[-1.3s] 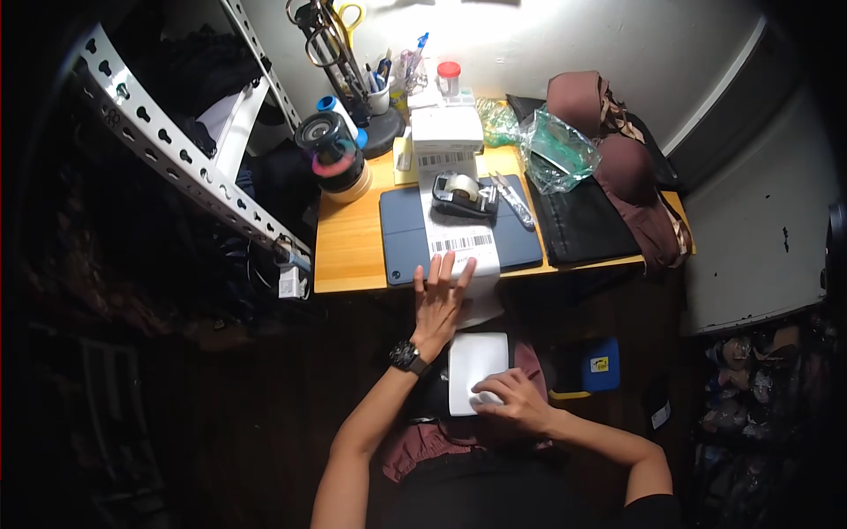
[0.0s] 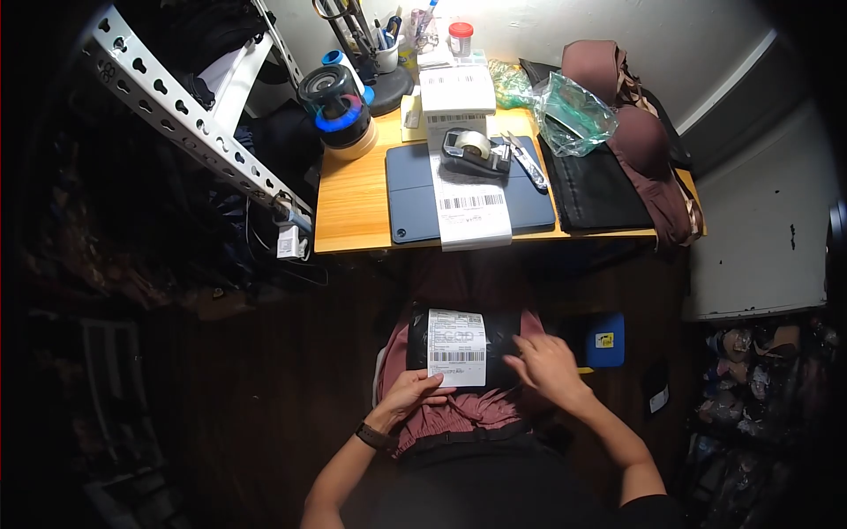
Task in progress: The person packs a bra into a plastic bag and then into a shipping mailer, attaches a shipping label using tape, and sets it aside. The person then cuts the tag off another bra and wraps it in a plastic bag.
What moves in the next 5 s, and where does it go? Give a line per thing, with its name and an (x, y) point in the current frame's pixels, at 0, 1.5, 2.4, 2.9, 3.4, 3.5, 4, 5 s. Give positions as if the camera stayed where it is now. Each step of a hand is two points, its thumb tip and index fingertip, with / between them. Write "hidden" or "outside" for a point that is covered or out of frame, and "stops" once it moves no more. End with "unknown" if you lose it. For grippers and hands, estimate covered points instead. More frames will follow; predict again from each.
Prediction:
black shipping mailer: (463, 349) (468, 342) (499, 330) (697, 372) hidden hidden hidden (665, 381)
white shipping label: (457, 348) (455, 338) (489, 334) (707, 352) hidden hidden hidden hidden
mauve bra: (622, 110) (622, 110) (622, 110) (622, 110) (622, 110) (622, 110) (616, 86) (484, 337)
left hand: (441, 375)/(450, 376) (416, 331)/(419, 340) (470, 372)/(470, 329) (481, 365)/(477, 336) (472, 367)/(466, 346) (471, 367)/(466, 347) (467, 359)/(462, 340) (512, 360)/(523, 360)
right hand: (505, 368)/(519, 348) (501, 348)/(519, 318) (541, 366)/(538, 326) (710, 385)/(696, 379) (674, 144)/(688, 129) (633, 98)/(645, 86) (645, 65)/(640, 57) (564, 185)/(562, 180)

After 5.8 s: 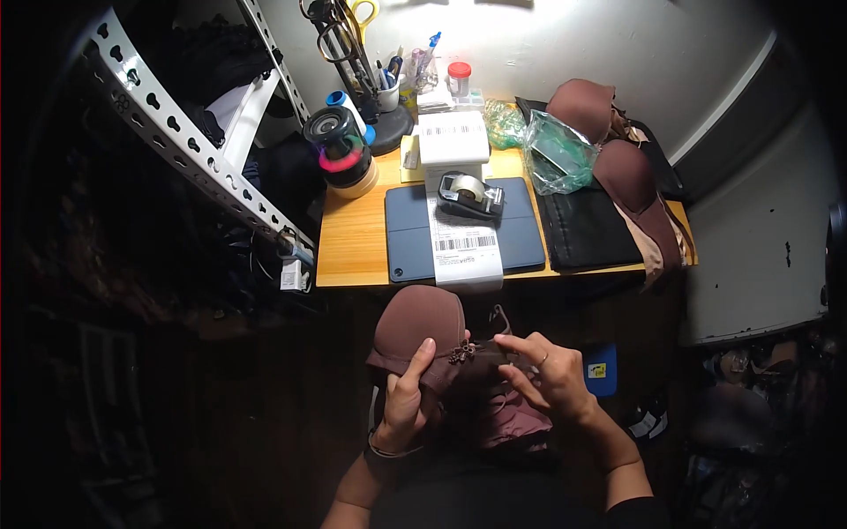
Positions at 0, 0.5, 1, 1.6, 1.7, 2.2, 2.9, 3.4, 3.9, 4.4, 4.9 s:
mauve bra: (423, 346) (519, 350) (441, 380) (435, 370) (434, 372) (446, 371) (459, 370) (491, 364) (502, 348) stops
silver thread snips: (496, 350) (624, 356) (461, 345) (463, 347) (463, 346) (468, 347) (536, 345) (609, 396) (557, 340) (538, 378) (541, 375)
left hand: (431, 340)/(449, 325) (355, 346)/(371, 321) (364, 366)/(354, 363) (432, 354)/(431, 344) (434, 356)/(433, 346) (432, 364)/(436, 350) (491, 337)/(482, 352) (483, 321)/(485, 320) (510, 380)/(495, 358) (505, 379)/(498, 356) (505, 379)/(503, 361)
right hand: (502, 370)/(503, 337) (610, 377)/(590, 363) (469, 362)/(461, 334) (465, 362)/(464, 332) (463, 359)/(464, 330) (473, 360)/(475, 336) (528, 348)/(527, 356) (586, 405)/(584, 387) (535, 350)/(535, 321) (541, 388)/(549, 360) (537, 388)/(545, 363)

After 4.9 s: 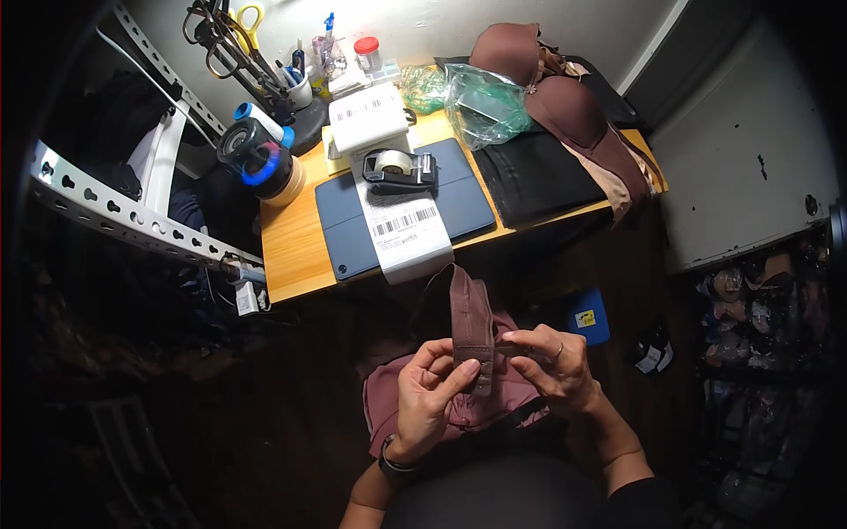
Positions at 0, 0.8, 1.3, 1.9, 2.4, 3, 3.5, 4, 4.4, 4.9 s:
silver thread snips: (512, 348) (497, 353) (496, 354) (493, 353) (507, 349) (508, 389) (513, 396) (501, 384) (539, 386) (530, 324)
left hand: (468, 363)/(463, 342) (467, 364)/(464, 340) (474, 369)/(471, 347) (458, 375)/(469, 365) (464, 361)/(459, 350) (460, 363)/(461, 359) (461, 366)/(461, 360) (477, 371)/(476, 366) (457, 360)/(459, 355) (464, 356)/(467, 358)
right hand: (508, 364)/(509, 336) (508, 364)/(510, 335) (493, 360)/(494, 334) (498, 368)/(499, 337) (508, 364)/(511, 335) (490, 375)/(491, 345) (502, 372)/(498, 351) (501, 370)/(513, 354) (507, 367)/(511, 342) (503, 339)/(499, 358)

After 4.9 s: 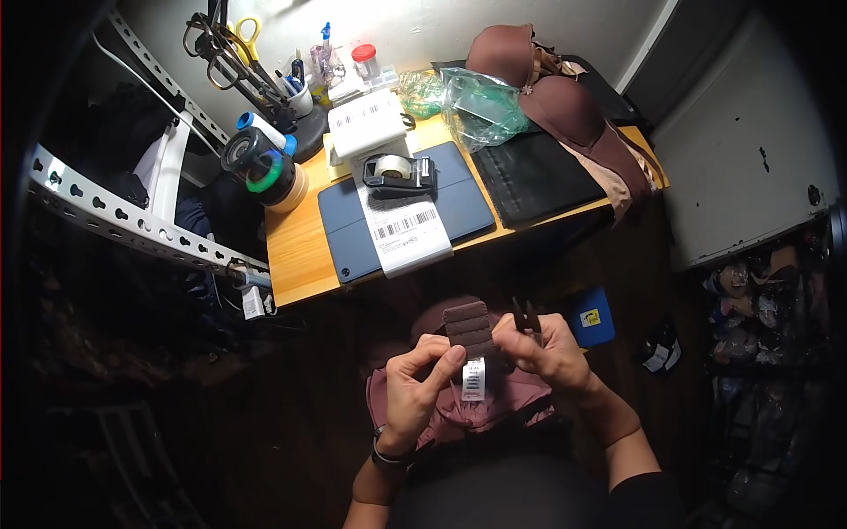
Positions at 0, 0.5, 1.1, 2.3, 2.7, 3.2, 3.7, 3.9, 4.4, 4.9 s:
mauve bra: (466, 337) (471, 337) (460, 383) (534, 315) (510, 331) (485, 317) (482, 325) (482, 328) (486, 329) (509, 366)
silver thread snips: (527, 321) (517, 343) (652, 267) (651, 297) (580, 326) (501, 344) (497, 359) (494, 362) (510, 347) (605, 345)
left hand: (463, 355)/(466, 356) (480, 359)/(464, 337) (331, 405)/(332, 401) (528, 302)/(527, 280) (501, 322)/(508, 322) (478, 341)/(474, 330) (478, 343)/(471, 338) (479, 345)/(471, 341) (484, 347)/(479, 341) (506, 339)/(510, 328)
right hand: (500, 337)/(497, 356) (510, 339)/(501, 330) (648, 257)/(643, 268) (628, 274)/(632, 278) (547, 321)/(571, 291) (500, 353)/(518, 322) (498, 365)/(512, 337) (499, 370)/(512, 341) (518, 358)/(524, 333) (591, 363)/(587, 359)

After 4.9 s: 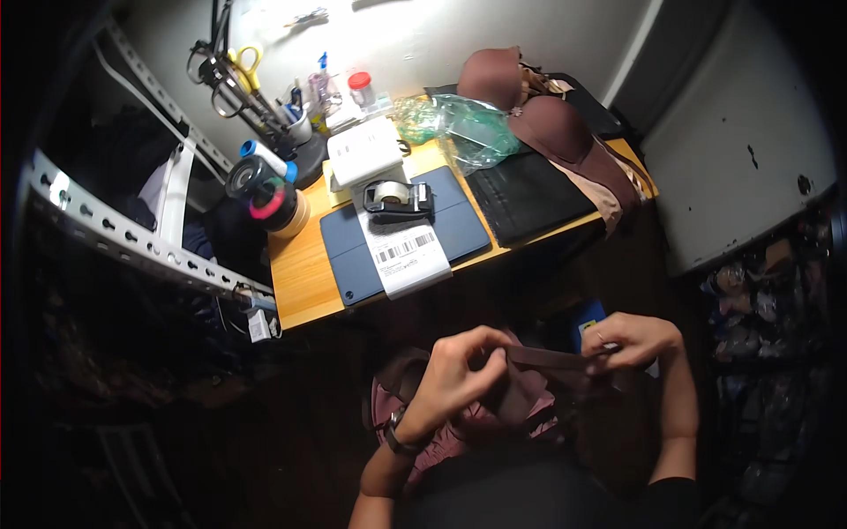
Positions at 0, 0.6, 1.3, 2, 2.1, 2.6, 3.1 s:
mauve bra: (510, 377) (466, 357) (444, 363) (316, 389) (313, 399) (445, 383) (449, 391)
silver thread snips: (602, 352) (591, 299) (504, 228) (443, 194) stops
left hand: (505, 352)/(509, 341) (388, 389)/(376, 371) (374, 408)/(372, 388) (301, 464)/(289, 415) (306, 468)/(291, 422) (395, 408)/(382, 391) (494, 295)/(487, 310)
right hand: (589, 370)/(584, 366) (582, 311)/(567, 317) (508, 241)/(503, 205) (374, 412)/(364, 395) (365, 430)/(366, 400) (531, 266)/(533, 267) (555, 278)/(552, 275)

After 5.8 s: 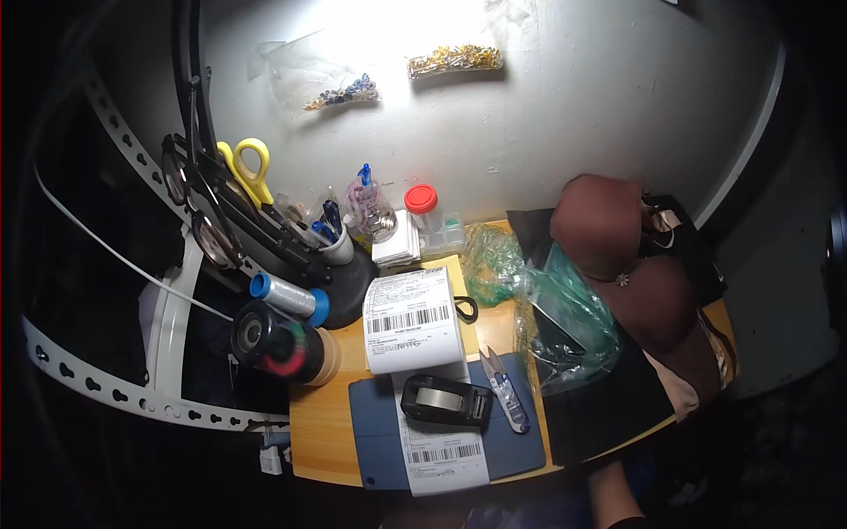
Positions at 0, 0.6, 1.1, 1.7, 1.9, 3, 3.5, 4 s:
clear plastic bag: hidden hidden (589, 516) outside outside outside outside (562, 521)
left hand: outside/(470, 528) (523, 514)/(516, 492) (553, 507)/(536, 475) outside outside outside outside outside
right hand: (590, 417)/(601, 400) (593, 424)/(607, 406) (611, 515)/(623, 501) outside/(631, 525) outside outside/(547, 528) (575, 472)/(610, 454) (527, 514)/(533, 495)

